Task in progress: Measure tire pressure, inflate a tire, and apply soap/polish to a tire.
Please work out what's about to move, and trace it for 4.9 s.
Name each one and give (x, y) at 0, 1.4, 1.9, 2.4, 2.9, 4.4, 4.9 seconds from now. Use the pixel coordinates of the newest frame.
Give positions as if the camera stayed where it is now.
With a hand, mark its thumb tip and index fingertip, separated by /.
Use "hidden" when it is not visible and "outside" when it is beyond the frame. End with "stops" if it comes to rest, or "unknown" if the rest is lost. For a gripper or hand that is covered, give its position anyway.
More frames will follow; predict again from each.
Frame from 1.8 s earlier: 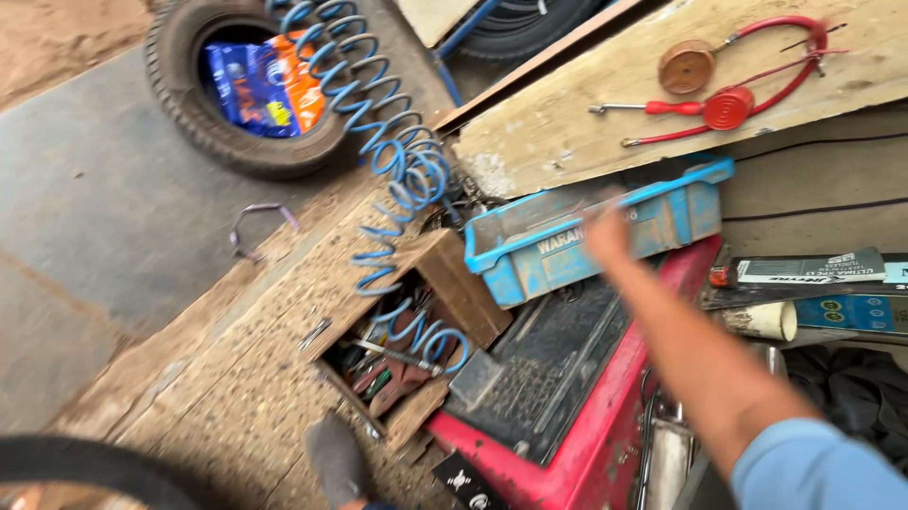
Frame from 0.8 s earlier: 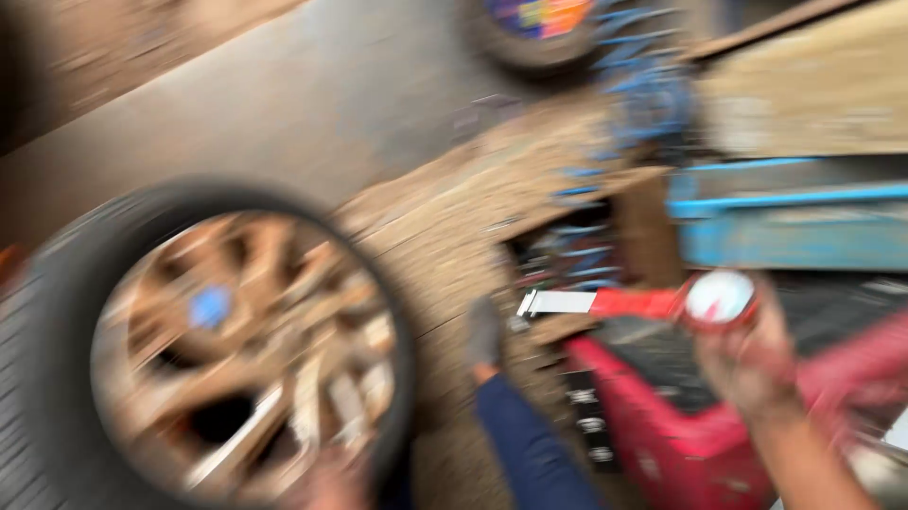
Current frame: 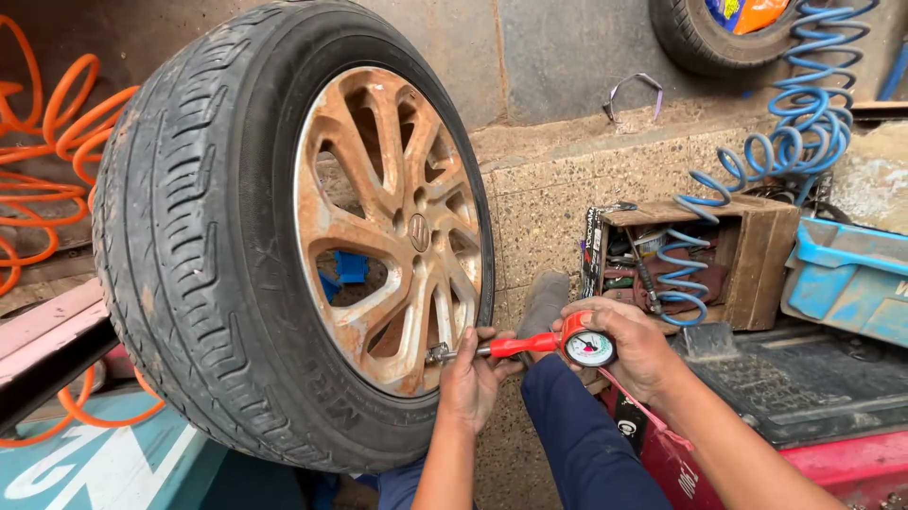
red tire pressure gauge: (550, 343) (555, 326) (561, 336) (519, 371) (529, 373) (596, 355) (495, 315)
car tire on rusty alloy wheel: (305, 238) (325, 231) (336, 222) (341, 199) (356, 185) (314, 214) (351, 220)
blue coiled air hose with metal chuck: (738, 170) (738, 170) (738, 170) (745, 147) (749, 139) (650, 143) (663, 133)
left hand: (465, 330)/(487, 331) (479, 333)/(502, 330) (480, 336)/(503, 335) (459, 345)/(469, 368) (477, 338)/(493, 371) (504, 283)/(518, 294) (492, 291)/(512, 289)
right hand: (595, 312)/(566, 312) (589, 287)/(567, 307) (599, 295)/(572, 317) (633, 292)/(652, 278) (657, 282)/(664, 273) (541, 320)/(571, 325) (546, 323)/(552, 327)

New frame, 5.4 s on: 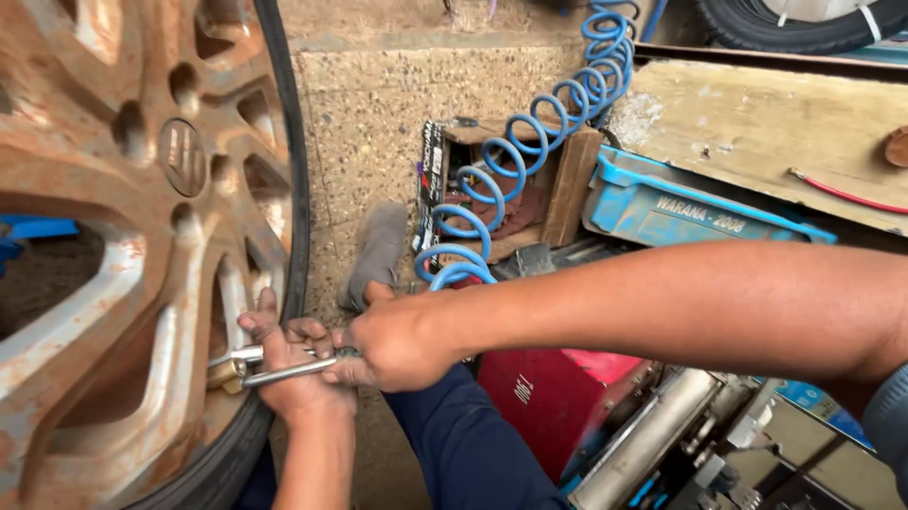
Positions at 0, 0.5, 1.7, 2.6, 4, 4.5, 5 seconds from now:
red tire pressure gauge: (291, 351) (278, 367) (384, 354) (383, 346) (387, 347) (446, 355) (438, 353)
car tire on rusty alloy wheel: (121, 227) (108, 238) (22, 228) (23, 222) (16, 218) outside outside
blue coiled air hose with metal chuck: (522, 142) (521, 146) (544, 133) (552, 132) (558, 131) (558, 104) (557, 120)
left hand: (252, 314)/(268, 294) (255, 328)/(275, 303) (296, 322)/(317, 299) (300, 312)/(318, 291) (302, 316)/(321, 293) (327, 307)/(369, 292) (310, 306)/(349, 290)
right hand: (328, 380)/(354, 368) (346, 391)/(371, 373) (380, 387)/(414, 376) (381, 379)/(418, 365) (386, 384)/(422, 368) (433, 282)/(450, 274) (467, 400)/(447, 336)

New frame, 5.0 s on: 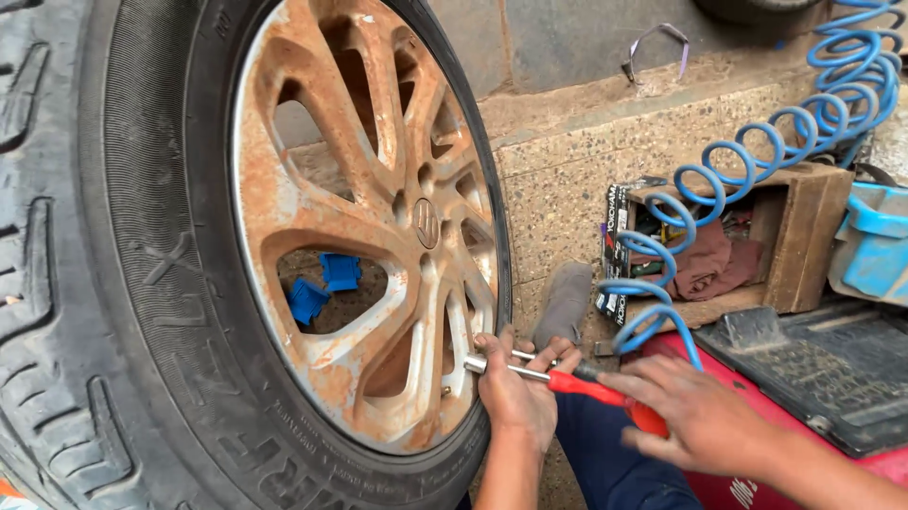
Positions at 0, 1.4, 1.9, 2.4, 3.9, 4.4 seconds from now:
red tire pressure gauge: (596, 391) (621, 358) (617, 351) (604, 357) (556, 392) (553, 401)
car tire on rusty alloy wheel: (277, 248) (264, 263) (280, 264) (307, 271) (265, 248) (256, 260)
blue coiled air hose with metal chuck: (726, 170) (696, 157) (705, 158) (703, 152) (689, 154) (723, 168)
left hand: (482, 334)/(510, 326) (454, 335)/(509, 309) (458, 339)/(511, 310) (453, 350)/(489, 314) (491, 331)/(524, 321) (511, 324)/(530, 334)
right hand: (627, 443)/(606, 375) (643, 330)/(627, 342) (620, 318)/(608, 344) (614, 327)/(591, 354) (591, 398)/(576, 381) (655, 337)/(654, 301)

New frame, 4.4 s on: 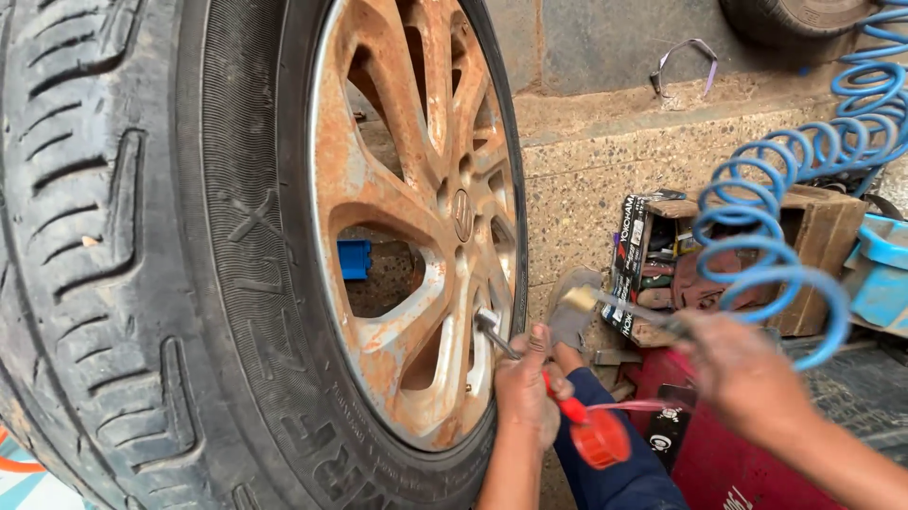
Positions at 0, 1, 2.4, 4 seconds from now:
red tire pressure gauge: (572, 408) (569, 398) (561, 402) (638, 380)
car tire on rusty alloy wheel: (284, 241) (296, 242) (315, 231) (388, 148)
blue coiled air hose with metal chuck: (759, 191) (744, 205) (767, 220) (766, 195)
left hand: (535, 328)/(551, 340) (492, 328)/(536, 349) (489, 343)/(536, 361) (503, 378)/(494, 351)
right hand: (681, 352)/(682, 316) (583, 395)/(609, 392) (573, 420)/(609, 423) (599, 411)/(599, 401)

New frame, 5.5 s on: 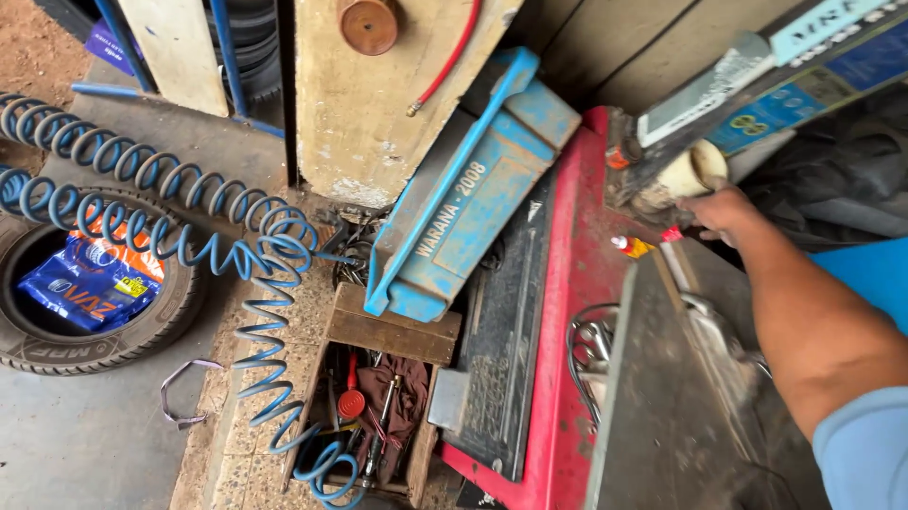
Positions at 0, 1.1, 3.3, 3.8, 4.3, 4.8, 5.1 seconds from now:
cream plastic cup: (684, 176) (382, 257) outside stops
brush with pale yellow bristles: hidden hidden (22, 498) (16, 487) outside outside outside
right hand: (678, 203)/(704, 179) (457, 239)/(463, 229) (39, 495)/(31, 480) (29, 488)/(25, 481) (61, 481)/(59, 469) outside outside

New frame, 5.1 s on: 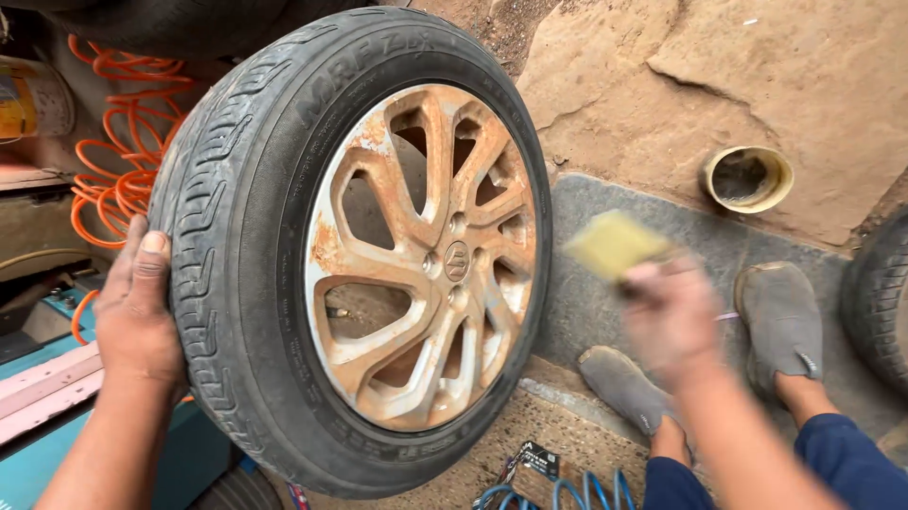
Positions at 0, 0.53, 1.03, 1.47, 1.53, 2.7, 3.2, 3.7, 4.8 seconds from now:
car tire on rusty alloy wheel: (355, 255) (355, 259) (362, 268) (348, 257) (349, 266) hidden hidden hidden (516, 299)
brush with pale yellow bristles: (621, 252) (430, 307) (363, 339) (372, 317) (423, 309) (790, 183) (785, 197) (780, 210) (621, 344)
left hand: (158, 239)/(144, 218) (156, 250)/(143, 233) (153, 261)/(147, 241) (120, 276)/(139, 242) (115, 275)/(133, 246) unknown
right hand: (634, 268)/(636, 245) (421, 341)/(446, 317) (384, 355)/(411, 337) (369, 349)/(393, 329) (420, 336)/(445, 317) (774, 196)/(793, 185) (762, 217)/(760, 220) (800, 209)/(806, 208) (662, 343)/(674, 313)

